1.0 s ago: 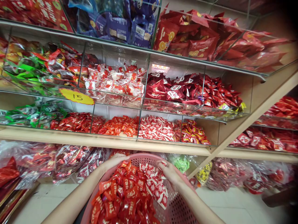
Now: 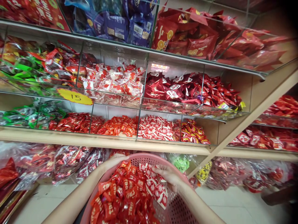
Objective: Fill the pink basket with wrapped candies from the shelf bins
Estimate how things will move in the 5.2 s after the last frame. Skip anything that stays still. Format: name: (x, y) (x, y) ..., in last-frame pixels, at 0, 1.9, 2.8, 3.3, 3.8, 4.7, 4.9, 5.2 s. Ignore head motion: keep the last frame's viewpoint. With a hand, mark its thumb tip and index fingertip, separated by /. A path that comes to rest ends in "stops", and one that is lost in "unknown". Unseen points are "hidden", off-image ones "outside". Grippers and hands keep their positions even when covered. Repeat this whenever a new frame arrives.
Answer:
pink perforated basket: (142, 196) (141, 196) (145, 194) (147, 192) (146, 192) (146, 192) (146, 192) (142, 196)
handful of red-and-white candies: hidden hidden hidden hidden hidden (162, 125) (163, 128) (160, 160)
right hand: (153, 168)/(153, 169) (157, 164)/(156, 160) (157, 158)/(158, 162) (144, 134)/(152, 124) (143, 136)/(150, 124) (157, 121)/(157, 121) (162, 125)/(160, 126) (159, 156)/(158, 156)

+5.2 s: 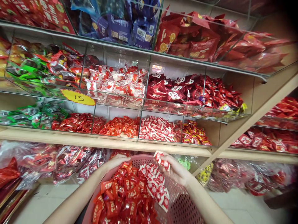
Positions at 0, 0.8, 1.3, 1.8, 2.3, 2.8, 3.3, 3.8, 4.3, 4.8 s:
handful of red-and-white candies: (162, 161) (160, 172) hidden hidden hidden hidden hidden hidden hidden hidden
right hand: (161, 157)/(160, 156) (158, 168)/(160, 165) (162, 160)/(163, 160) (160, 163)/(161, 162) (156, 167)/(157, 162) (155, 167)/(158, 165) (160, 160)/(160, 161) (154, 170)/(157, 170) (160, 162)/(159, 165) (156, 167)/(159, 170)

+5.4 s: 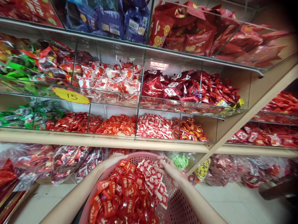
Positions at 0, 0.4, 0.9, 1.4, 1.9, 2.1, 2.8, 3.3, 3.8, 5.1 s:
pink perforated basket: (140, 195) (140, 195) (140, 195) (141, 193) (145, 186) (145, 186) (145, 187) (145, 186) (145, 189) (140, 193)
handful of red-and-white candies: hidden hidden hidden hidden hidden hidden hidden (159, 116) (163, 131) hidden
right hand: (158, 161)/(158, 159) (155, 164)/(155, 161) (153, 167)/(154, 159) (157, 150)/(157, 147) (149, 124)/(156, 115) (148, 127)/(153, 117) (149, 127)/(147, 120) (155, 112)/(156, 115) (160, 123)/(160, 127) (153, 172)/(158, 176)

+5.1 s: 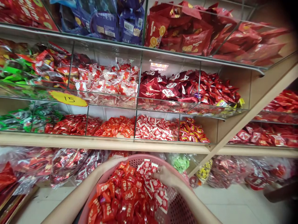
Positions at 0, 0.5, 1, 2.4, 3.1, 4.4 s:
right hand: (152, 175)/(158, 178) (151, 173)/(155, 176) (152, 169)/(154, 175) (158, 164)/(158, 162) (156, 164)/(155, 163) (160, 158)/(157, 155)

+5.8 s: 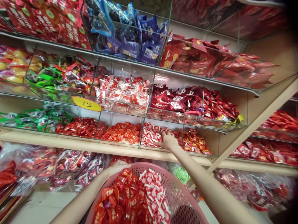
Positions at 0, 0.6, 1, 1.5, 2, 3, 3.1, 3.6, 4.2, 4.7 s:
pink perforated basket: (147, 200) (146, 197) (145, 199) (143, 202) (144, 199) (143, 206) (143, 207) stops
handful of red-and-white candies: hidden (168, 137) (167, 135) (160, 181) hidden hidden hidden hidden hidden hidden
right hand: (155, 143)/(161, 134) (164, 130)/(165, 130) (169, 130)/(167, 130) (157, 176)/(157, 177) (159, 180)/(158, 179) (161, 175)/(161, 171) (161, 175)/(161, 171) (165, 168)/(162, 168) (162, 171)/(157, 169) (159, 174)/(158, 176)

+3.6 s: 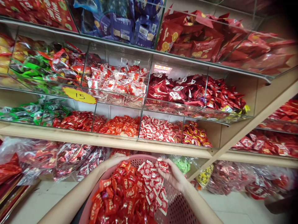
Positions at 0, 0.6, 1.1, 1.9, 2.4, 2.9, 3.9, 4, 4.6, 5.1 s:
right hand: (163, 160)/(160, 160) (159, 163)/(155, 161) (157, 166)/(156, 168) (158, 167)/(155, 162) (159, 164)/(159, 164) (155, 166)/(156, 164) (148, 158)/(148, 160) (153, 156)/(153, 157) (150, 159)/(148, 157) (145, 157)/(143, 156)

